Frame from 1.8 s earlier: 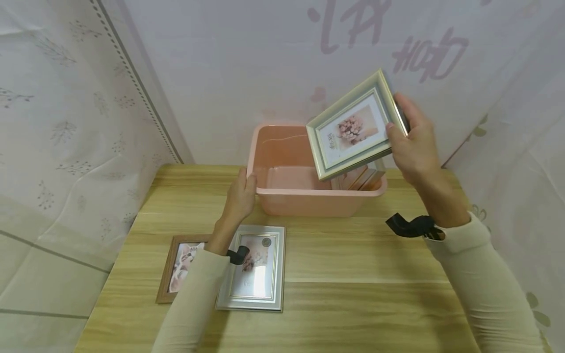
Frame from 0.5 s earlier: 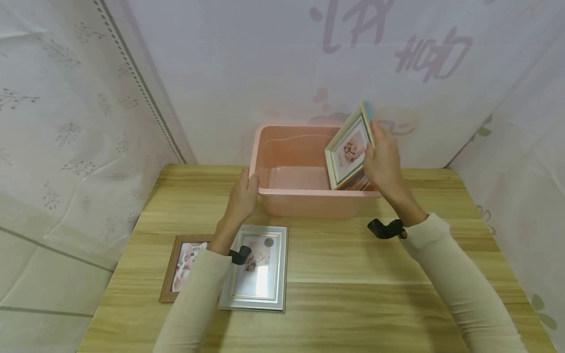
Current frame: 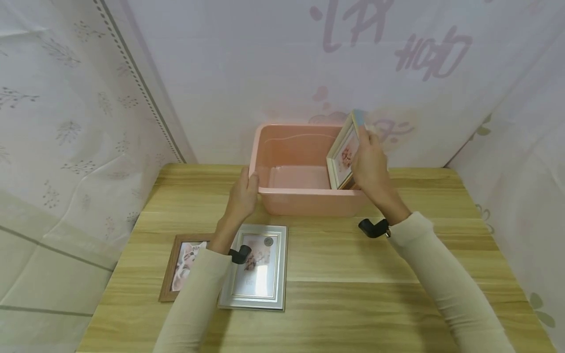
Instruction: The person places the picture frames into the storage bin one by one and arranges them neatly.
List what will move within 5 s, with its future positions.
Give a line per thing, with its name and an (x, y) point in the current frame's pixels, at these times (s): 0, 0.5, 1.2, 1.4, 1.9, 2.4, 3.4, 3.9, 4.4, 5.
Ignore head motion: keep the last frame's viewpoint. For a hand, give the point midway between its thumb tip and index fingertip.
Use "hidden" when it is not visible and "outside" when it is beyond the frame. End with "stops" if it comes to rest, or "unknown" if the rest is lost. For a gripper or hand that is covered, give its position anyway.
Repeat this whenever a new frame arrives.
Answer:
right hand: (357, 135) (343, 146) (340, 152) (339, 153) (336, 153) (337, 158) (299, 199) (281, 220) (274, 227) (271, 229)

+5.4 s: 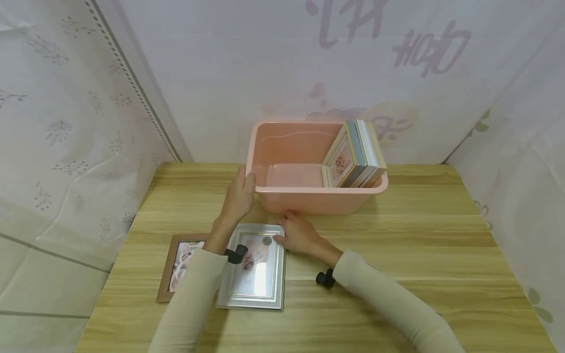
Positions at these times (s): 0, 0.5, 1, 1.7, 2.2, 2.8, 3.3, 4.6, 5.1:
silver-white picture frame: (253, 266) (254, 267) (256, 270) (262, 272) (278, 263) (297, 249) (307, 231) (332, 135) (343, 116)
right hand: (270, 234) (273, 236) (272, 236) (282, 243) (284, 226) (299, 218) (314, 200) (363, 106) (371, 93)

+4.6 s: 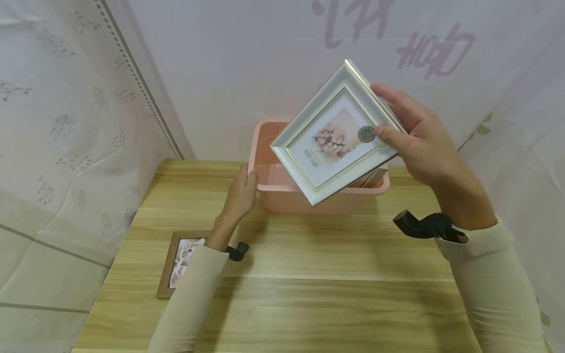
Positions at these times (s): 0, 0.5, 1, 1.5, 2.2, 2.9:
silver-white picture frame: (338, 133) (348, 115) (344, 125) (337, 139) (332, 150) (328, 153)
right hand: (368, 106) (375, 94) (365, 104) (353, 118) (342, 132) (331, 136)

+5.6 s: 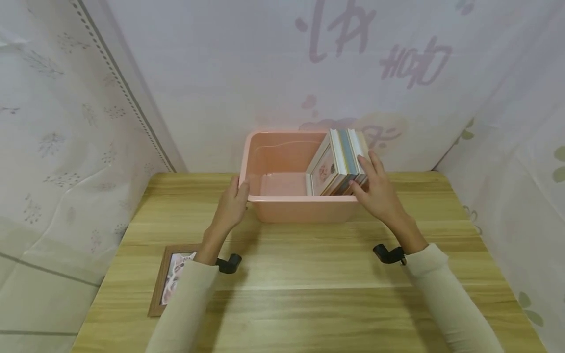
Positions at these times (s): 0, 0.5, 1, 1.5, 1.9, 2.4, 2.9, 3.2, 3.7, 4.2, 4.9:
brown wooden picture frame: (175, 278) (175, 278) (175, 278) (190, 277) (190, 276) (192, 274) (191, 273) (195, 259) (203, 226) (220, 190) (228, 154)
left hand: (240, 181) (223, 203) (200, 240) (200, 249) (196, 248) (196, 252) (198, 247) (202, 231) (206, 211) (211, 183) (224, 144)

